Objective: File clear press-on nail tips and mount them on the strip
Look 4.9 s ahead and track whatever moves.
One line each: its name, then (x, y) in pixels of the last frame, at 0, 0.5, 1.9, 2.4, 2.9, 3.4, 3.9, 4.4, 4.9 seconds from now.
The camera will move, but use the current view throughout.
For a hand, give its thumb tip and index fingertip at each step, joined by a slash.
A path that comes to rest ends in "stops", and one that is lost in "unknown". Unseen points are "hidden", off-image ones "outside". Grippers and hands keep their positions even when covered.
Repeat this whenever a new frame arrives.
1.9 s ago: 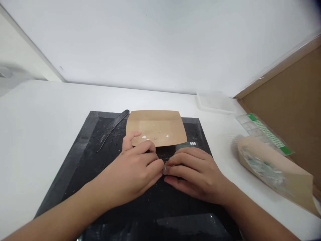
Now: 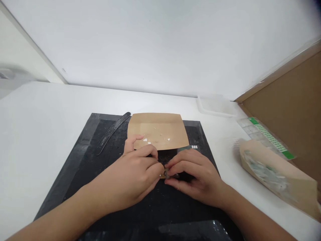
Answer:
dark patterned press-on nail tip: hidden hidden (167, 171) (179, 175) (183, 180) (184, 176) (183, 179) (180, 175) (176, 179)
left hand: (159, 173)/(156, 178) (160, 175)/(156, 179) (163, 167)/(167, 171) (170, 175)/(176, 177) (174, 181)/(178, 185) (173, 179)/(185, 181) (175, 179)/(179, 181) (173, 175)/(175, 175) (172, 178)/(174, 182)
right hand: (168, 181)/(171, 176) (170, 179)/(170, 169) (170, 180)/(169, 167) (177, 189)/(177, 172) (186, 185)/(178, 182) (185, 178)/(182, 184) (183, 181)/(181, 184) (183, 180)/(181, 184) (180, 183)/(179, 188)

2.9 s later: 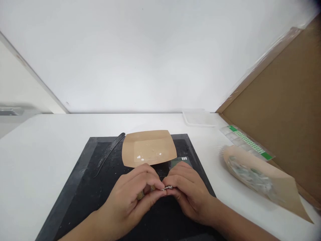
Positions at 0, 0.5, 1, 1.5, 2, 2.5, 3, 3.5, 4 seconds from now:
dark patterned press-on nail tip: (168, 187) (168, 184) (169, 187) (166, 184) (164, 189) (163, 185) (160, 187) (162, 185) (162, 184)
left hand: (160, 190)/(163, 192) (159, 188)/(169, 188) (161, 189)/(165, 190) (159, 185)/(162, 185) (159, 188)/(162, 192) (161, 184)/(160, 190) (160, 187)/(157, 193) (158, 188)/(158, 189) (159, 185)/(161, 188)
right hand: (169, 191)/(164, 191) (170, 187)/(168, 193) (170, 190)/(168, 193) (169, 189)/(167, 193) (167, 192)/(167, 197) (164, 190)/(162, 197) (163, 191)/(163, 198) stops

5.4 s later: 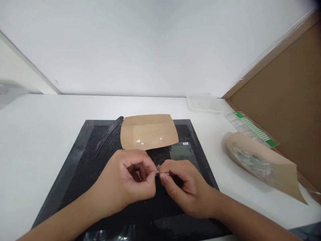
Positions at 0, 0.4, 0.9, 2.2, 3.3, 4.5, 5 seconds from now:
dark patterned press-on nail tip: (158, 173) (160, 172) (165, 175) (156, 177) (165, 161) (160, 170) (155, 175)
left hand: (153, 175)/(154, 181) (156, 178)/(155, 180) (158, 180)/(160, 180) (157, 160)/(152, 168) (144, 150)/(148, 136) (156, 170)/(161, 168) (155, 174)/(154, 177)
right hand: (160, 178)/(165, 186) (162, 177)/(159, 185) (164, 176)/(158, 181) (161, 174)/(152, 170) (164, 162)/(156, 158) (156, 175)/(156, 165) (159, 182)/(158, 165)

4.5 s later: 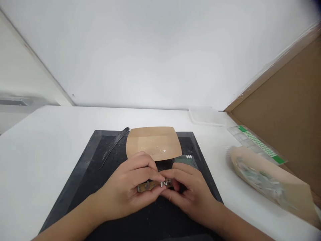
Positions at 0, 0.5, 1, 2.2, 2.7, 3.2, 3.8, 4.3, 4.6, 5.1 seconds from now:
dark patterned press-on nail tip: (164, 183) (159, 189) (156, 187) stops
left hand: (160, 184)/(165, 181) (158, 188)/(157, 190) (157, 184)/(155, 189) (152, 185)/(157, 187) (152, 186)/(157, 188) (152, 185)/(155, 189) (151, 185)/(154, 188) (153, 186)/(155, 187) (146, 188)/(148, 188) (146, 189)/(147, 188)
right hand: (160, 189)/(160, 178) (162, 197)/(162, 178) (164, 191)/(161, 177) stops

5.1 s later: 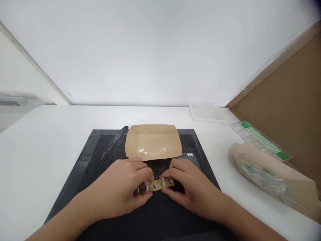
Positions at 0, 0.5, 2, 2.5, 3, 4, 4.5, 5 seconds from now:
paper tray full of clear nail tips: (272, 176) (272, 176) (272, 176) (268, 174) (265, 173) (224, 156) (212, 142) (213, 143)
left hand: (146, 190)/(147, 189) (144, 162)/(146, 163) (132, 157)/(123, 131) (131, 159)/(116, 154) (134, 159)/(119, 158) unknown
right hand: (166, 189)/(164, 181) (169, 194)/(164, 175) (282, 148)/(284, 136) unknown

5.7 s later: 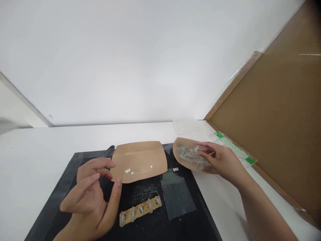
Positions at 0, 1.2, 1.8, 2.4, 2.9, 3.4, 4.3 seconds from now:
clear press-on nail tip: hidden hidden hidden (188, 154) (172, 165) (170, 166) (172, 169)
left hand: (118, 177)/(102, 171) (118, 177)/(105, 171) (118, 177)/(105, 171) (121, 177)/(125, 171) (130, 180)/(139, 173) (133, 181)/(140, 180) (103, 170)/(96, 179)
right hand: (200, 151)/(196, 144) (199, 153)/(195, 147) (198, 151)/(194, 147) (190, 153)/(187, 153) (178, 164)/(172, 158) (174, 166)/(170, 162) (175, 166)/(175, 170)

